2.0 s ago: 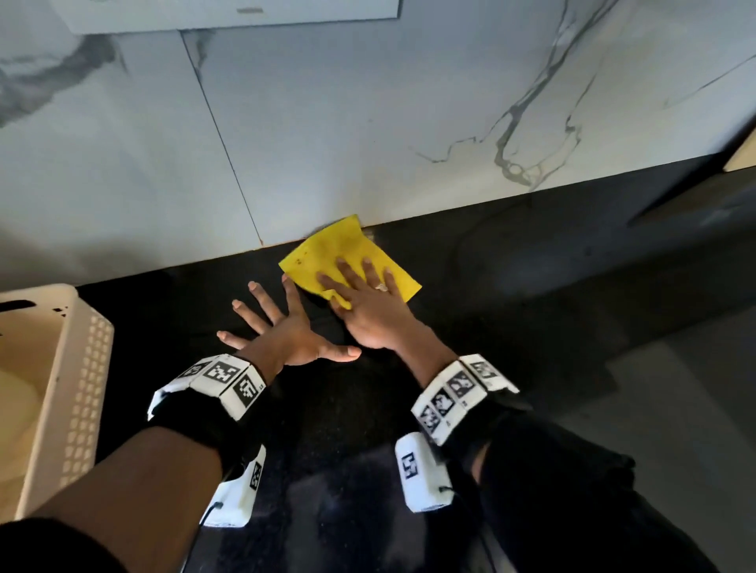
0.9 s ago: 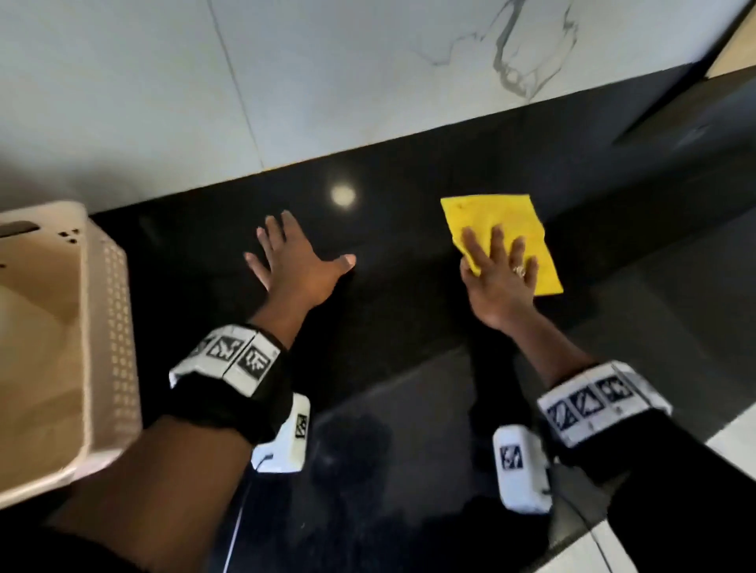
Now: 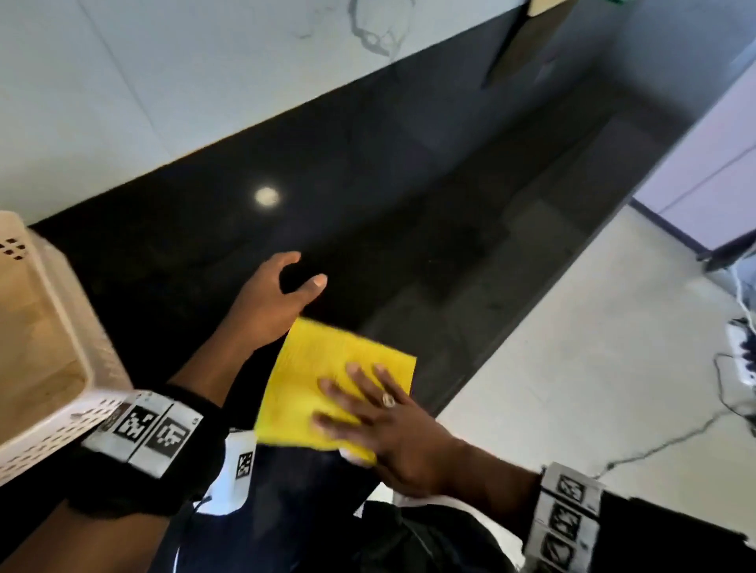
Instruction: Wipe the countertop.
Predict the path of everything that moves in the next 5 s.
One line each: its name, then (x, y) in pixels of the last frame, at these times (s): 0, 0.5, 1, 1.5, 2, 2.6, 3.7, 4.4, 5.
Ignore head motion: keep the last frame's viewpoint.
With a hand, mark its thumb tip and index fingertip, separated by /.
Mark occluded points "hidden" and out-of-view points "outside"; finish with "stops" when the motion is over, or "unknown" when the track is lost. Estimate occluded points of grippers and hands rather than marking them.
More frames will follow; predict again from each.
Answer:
yellow cleaning cloth: (335, 388) (463, 312) (481, 286) (474, 294) (392, 167) (316, 109) (384, 85) (417, 92) (446, 141)
left hand: (322, 276)/(301, 252) (354, 317)/(322, 275) (354, 376)/(326, 296) (370, 291)/(337, 223) (340, 203)/(312, 151) (370, 197)/(299, 145) (390, 157)/(307, 124) stops
right hand: (348, 437)/(322, 405) (452, 343)/(449, 314) (486, 330)/(471, 297) (478, 340)/(463, 306) (393, 198)/(372, 185) (309, 129)/(291, 115) (354, 94)/(353, 88) (397, 119)/(387, 103) (448, 173)/(422, 164)

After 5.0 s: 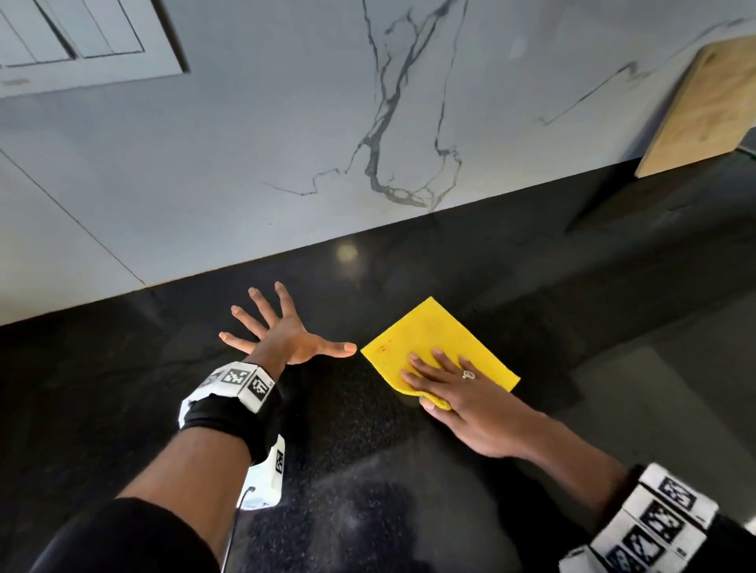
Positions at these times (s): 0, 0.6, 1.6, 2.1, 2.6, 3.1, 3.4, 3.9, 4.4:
yellow cleaning cloth: (437, 352) (377, 267) (499, 468) outside outside (347, 391) (157, 456) outside outside
left hand: (363, 350)/(281, 286) (360, 352)/(283, 289) (347, 559)/(323, 472) outside outside (68, 569)/(7, 536) outside outside outside
right hand: (421, 403)/(400, 369) (357, 303)/(347, 283) (484, 521)/(466, 480) outside outside/(449, 526) (276, 406)/(304, 367) (76, 528)/(94, 466) outside outside

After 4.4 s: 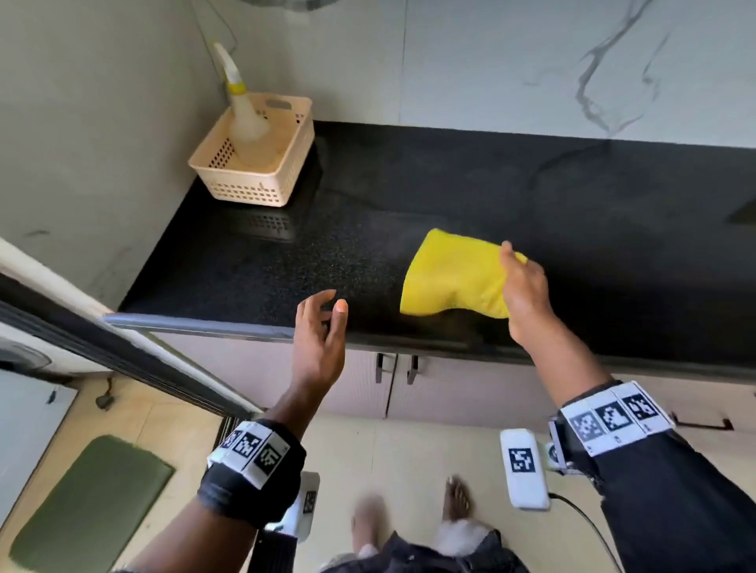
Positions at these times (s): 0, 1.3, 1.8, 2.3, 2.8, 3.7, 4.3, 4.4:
yellow cleaning cloth: (461, 275) (601, 298) outside (739, 215) (619, 155) (612, 190) (591, 169) (609, 164)
left hand: (340, 306)/(337, 296) (541, 271)/(528, 279) (645, 237)/(631, 229) (640, 205)/(599, 167) (633, 210)/(578, 167) (607, 188)/(549, 150) (602, 190)/(547, 150) (600, 192)/(545, 149)
right hand: (505, 241)/(494, 249) (650, 284)/(618, 292) outside (704, 203)/(704, 196) (599, 169)/(585, 158) (603, 186)/(622, 167) (583, 163)/(577, 150) (602, 159)/(600, 147)

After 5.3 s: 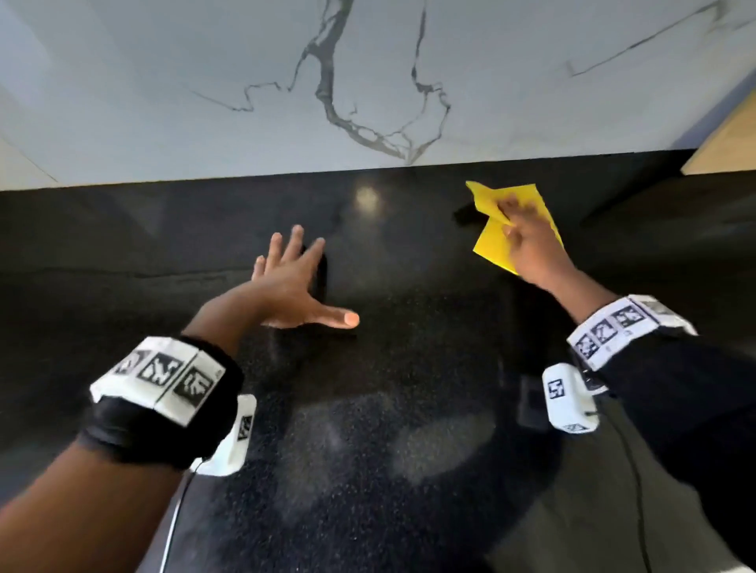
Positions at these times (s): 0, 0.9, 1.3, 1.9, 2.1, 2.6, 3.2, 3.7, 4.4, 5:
yellow cleaning cloth: (515, 227) (222, 260) (388, 254) (370, 379) (420, 367) outside (564, 554) (599, 523) (707, 489) (531, 300)
left hand: (360, 320)/(318, 233) (204, 417)/(109, 307) (215, 425)/(151, 304) (183, 478)/(174, 419) (203, 466)/(185, 420) (317, 567)/(276, 495) (453, 507)/(453, 439) (469, 506)/(457, 430) (526, 463)/(503, 391) (466, 280)/(457, 236)
right hand: (501, 233)/(493, 207) (211, 287)/(185, 247) (408, 266)/(373, 244) (408, 401)/(344, 385) (424, 413)/(383, 364) outside outside/(536, 548) (604, 559)/(575, 511) (693, 507)/(666, 450) (516, 316)/(505, 282)

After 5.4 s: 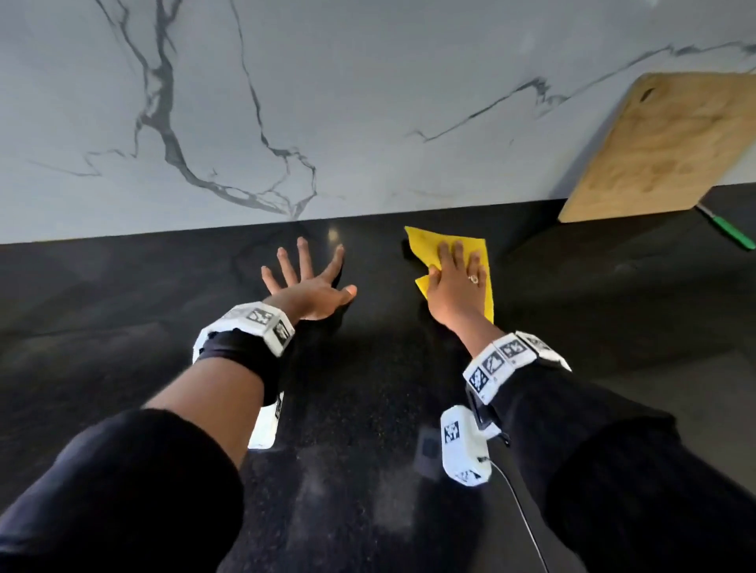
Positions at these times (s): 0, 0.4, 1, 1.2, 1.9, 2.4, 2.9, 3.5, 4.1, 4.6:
yellow cleaning cloth: (454, 271) (373, 247) (376, 259) (436, 235) (488, 344) (474, 229) (517, 389) outside (563, 369) (510, 244)
left hand: (358, 291)/(342, 252) (357, 291)/(323, 250) (359, 291)/(327, 246) (358, 291)/(335, 248) (439, 301)/(414, 254) (444, 309)/(414, 258) (468, 352)/(435, 319) (602, 526)/(555, 458) (507, 309)/(476, 280) (519, 298)/(468, 252)
right hand: (437, 271)/(448, 246) (355, 258)/(345, 228) (360, 280)/(342, 244) (432, 256)/(413, 237) (480, 364)/(459, 336) (465, 238)/(450, 218) (502, 417)/(478, 387) outside/(609, 572) (532, 380)/(526, 333) (486, 248)/(486, 219)

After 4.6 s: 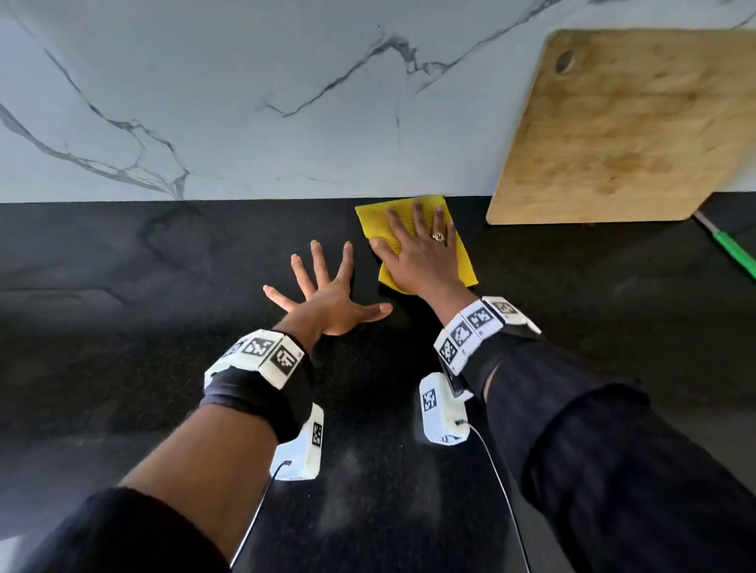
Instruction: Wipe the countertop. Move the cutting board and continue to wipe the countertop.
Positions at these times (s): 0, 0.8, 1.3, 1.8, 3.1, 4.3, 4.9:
yellow cleaning cloth: (413, 243) (609, 306) (563, 313) (444, 480) outside outside outside
wooden cutting board: (626, 126) (626, 126) (626, 126) (626, 126) (626, 126) (626, 126) (642, 138)
green-handled knife: (725, 242) (725, 242) (725, 242) (725, 242) (725, 242) (726, 238) (711, 233)
left hand: (393, 308)/(352, 248) (433, 313)/(369, 242) (422, 315)/(376, 245) (361, 422)/(348, 352) outside (565, 197)/(524, 190) (543, 155)/(532, 165)
right hand: (376, 245)/(392, 213) (581, 291)/(588, 268) (547, 313)/(539, 285) (416, 519)/(395, 469) outside (754, 257)/outside (736, 242)/(754, 250)

